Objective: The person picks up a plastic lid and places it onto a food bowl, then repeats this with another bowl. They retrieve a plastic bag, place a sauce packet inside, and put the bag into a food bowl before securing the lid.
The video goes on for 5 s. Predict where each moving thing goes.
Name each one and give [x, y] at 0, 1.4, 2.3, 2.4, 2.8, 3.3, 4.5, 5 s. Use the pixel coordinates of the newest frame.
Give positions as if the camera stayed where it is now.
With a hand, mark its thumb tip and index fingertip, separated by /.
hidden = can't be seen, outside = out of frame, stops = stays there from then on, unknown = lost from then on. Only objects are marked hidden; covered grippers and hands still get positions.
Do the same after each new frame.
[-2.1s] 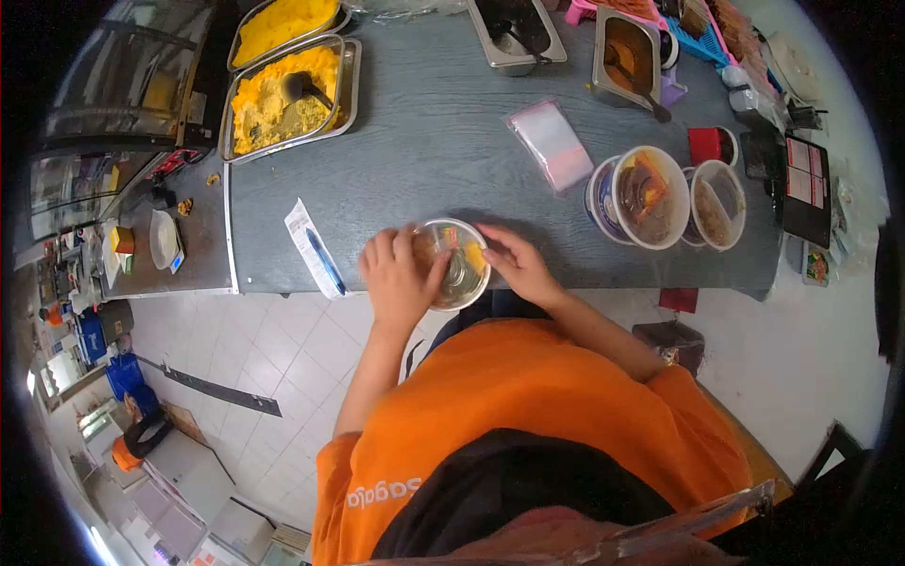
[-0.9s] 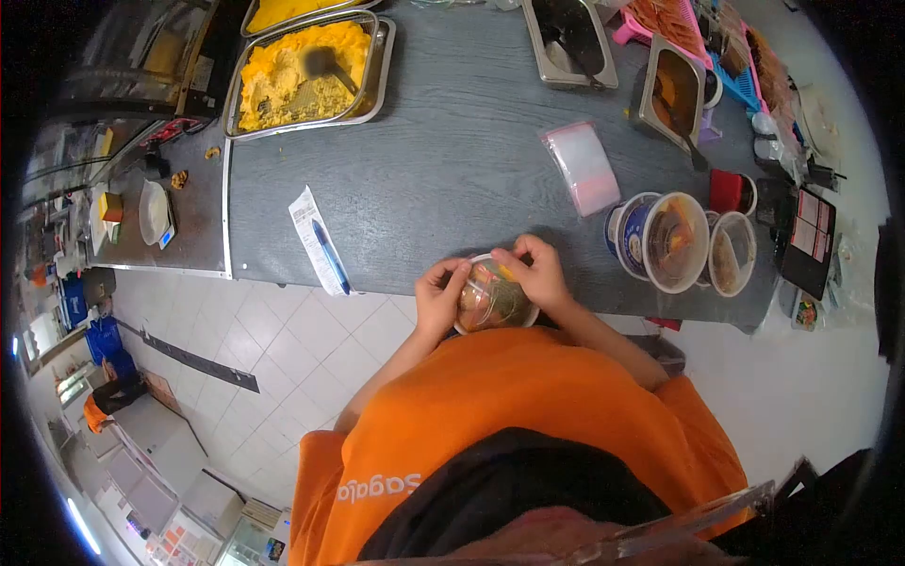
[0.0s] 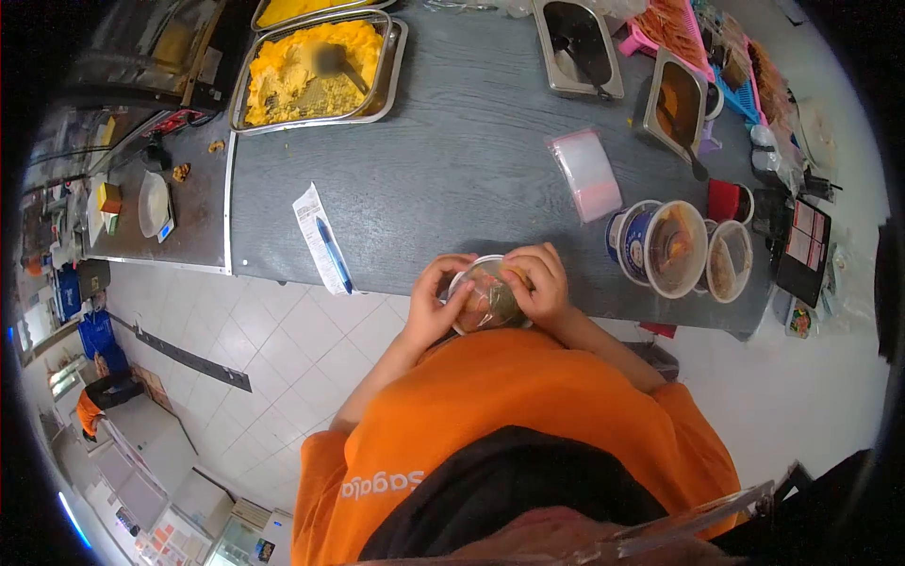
left hand: [470, 283]/[468, 268] [477, 264]/[465, 263] [477, 255]/[464, 251] [476, 254]/[465, 252] [451, 269]/[458, 265] [459, 283]/[461, 272] [463, 286]/[478, 272] [463, 277]/[472, 271]
right hand: [505, 273]/[511, 264] [495, 263]/[497, 250] [501, 252]/[505, 251] [500, 251]/[503, 252] [495, 252]/[495, 241] [472, 257]/[477, 251] [480, 256]/[482, 259] [492, 259]/[493, 254]

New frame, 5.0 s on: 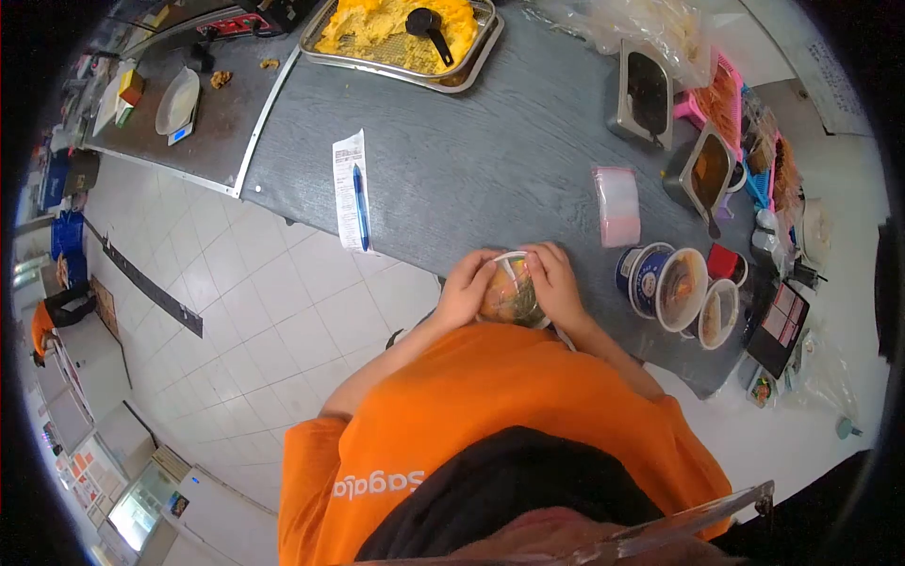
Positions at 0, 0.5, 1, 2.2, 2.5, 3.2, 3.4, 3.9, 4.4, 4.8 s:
paper food bowl with clear lid: [512, 290] [520, 277] [533, 250] [641, 267] [688, 281] [711, 306] stops
white plastic bags: hidden hidden [730, 396] [730, 396] [730, 396] [730, 396] [730, 396] [730, 396] [727, 396] [746, 407]
left hand: [493, 263]/[500, 261] [500, 235]/[497, 234] [531, 246]/[533, 206] [657, 263]/[640, 256] [716, 262]/[692, 255] [724, 323]/[741, 286] [726, 321]/[740, 283] [756, 376]/[770, 361] [717, 429]/[723, 431] [709, 415]/[717, 412]
right hand: [526, 253]/[526, 250] [546, 232]/[534, 232] [543, 249]/[562, 212] [725, 354]/[724, 347] [711, 333]/[720, 325] [714, 320]/[733, 298] [714, 318]/[731, 297] [695, 396]/[696, 390] [725, 408]/[722, 401] [743, 412]/[747, 404]

